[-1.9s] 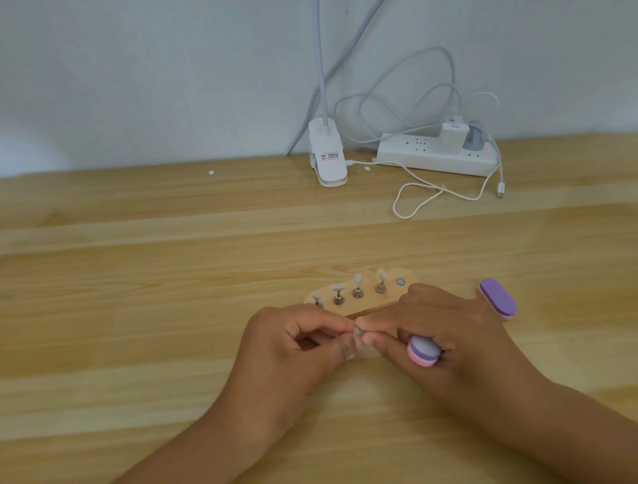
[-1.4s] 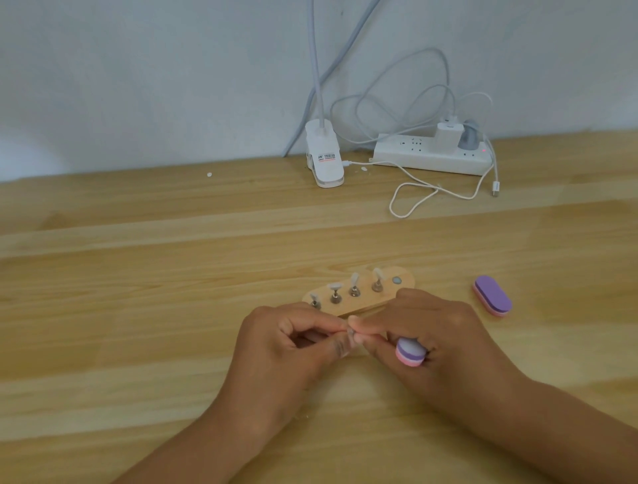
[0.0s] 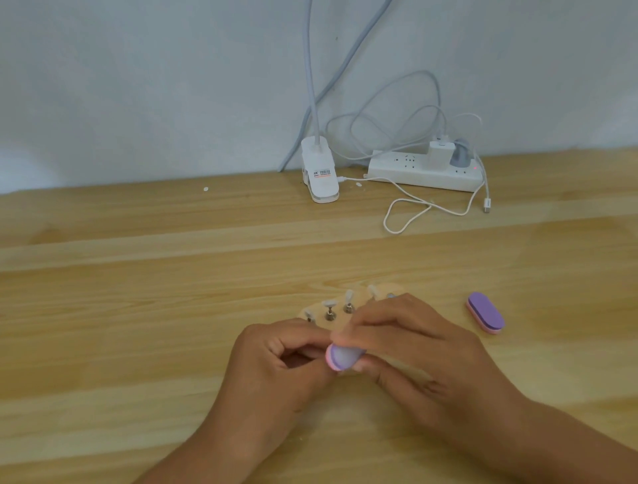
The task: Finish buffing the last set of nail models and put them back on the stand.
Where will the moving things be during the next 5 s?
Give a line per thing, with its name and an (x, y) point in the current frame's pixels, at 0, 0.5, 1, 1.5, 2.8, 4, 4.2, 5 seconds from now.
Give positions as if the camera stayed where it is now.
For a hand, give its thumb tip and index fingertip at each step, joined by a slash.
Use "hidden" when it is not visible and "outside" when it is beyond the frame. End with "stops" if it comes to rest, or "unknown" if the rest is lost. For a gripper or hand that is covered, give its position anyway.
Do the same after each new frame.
lavender-topped pink nail buffer: (345, 355) (344, 353) (364, 334) (357, 341) (344, 353) (361, 334) (362, 333) (358, 345)
left hand: (364, 364)/(363, 354) (363, 362)/(363, 351) (358, 353)/(357, 342) (365, 355)/(364, 342) (367, 357)/(361, 342) (352, 354)/(354, 321) (352, 351)/(356, 322) (347, 343)/(357, 330)
right hand: (362, 345)/(339, 327) (362, 345)/(340, 325) (380, 329)/(360, 309) (376, 337)/(351, 312) (367, 337)/(347, 320) (374, 345)/(359, 315) (373, 344)/(359, 314) (378, 338)/(359, 317)

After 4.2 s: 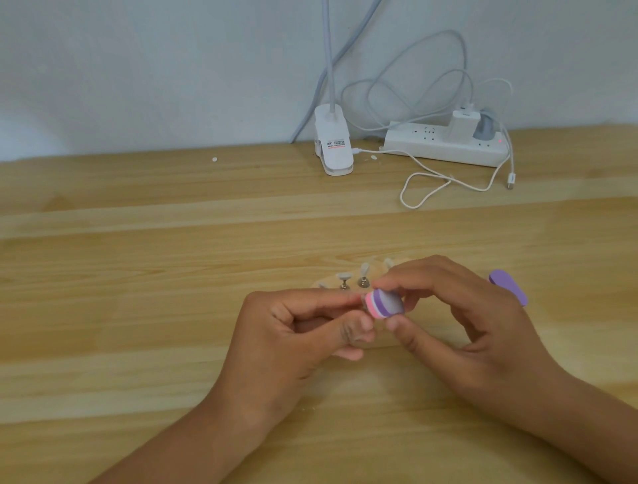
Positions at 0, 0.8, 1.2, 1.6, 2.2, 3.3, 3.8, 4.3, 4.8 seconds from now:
lavender-topped pink nail buffer: (384, 303) (380, 315) (384, 307) (385, 304) (393, 295) (394, 302) (471, 277) stops
clear nail model on metal holder: (363, 305) (359, 302) (358, 302) (367, 315) (366, 316) (369, 318) (371, 316) (374, 324) (369, 332)
left hand: (370, 322)/(374, 293) (366, 315)/(375, 302) (373, 315)/(376, 307) (370, 327)/(376, 312) (368, 330)/(375, 314) (376, 336)/(383, 317) (381, 329)/(380, 311) (377, 336)/(381, 314) (382, 338)/(374, 280)
right hand: (392, 317)/(378, 286) (397, 311)/(378, 289) (400, 300)/(384, 282) (408, 303)/(381, 279) (408, 295)/(387, 273) (403, 302)/(383, 282) (431, 279)/(415, 259) (379, 321)/(372, 306) (377, 335)/(362, 321)

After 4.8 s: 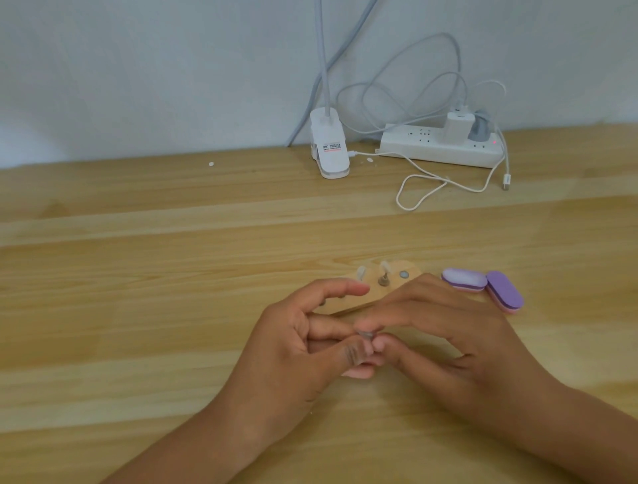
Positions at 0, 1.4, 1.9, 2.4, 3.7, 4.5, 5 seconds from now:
lavender-topped pink nail buffer: (464, 279) (464, 279) (464, 279) hidden (474, 277) (384, 309) (375, 327)
clear nail model on metal holder: (366, 335) (364, 340) (371, 348) (393, 308) (406, 265) stops
clear nail model on metal holder: hidden hidden hidden hidden (324, 293) (355, 317) (341, 301)
left hand: (378, 341)/(369, 284) (374, 358)/(381, 289) (381, 365)/(382, 266) (372, 353)/(373, 277) (328, 293)/(334, 292) (352, 313)/(364, 306) (366, 325)/(372, 317)
right hand: (373, 338)/(358, 325) (378, 347)/(370, 331) (373, 353)/(353, 326) (395, 318)/(382, 277) (453, 284)/(448, 274) (386, 304)/(383, 303) (379, 319)/(374, 316)

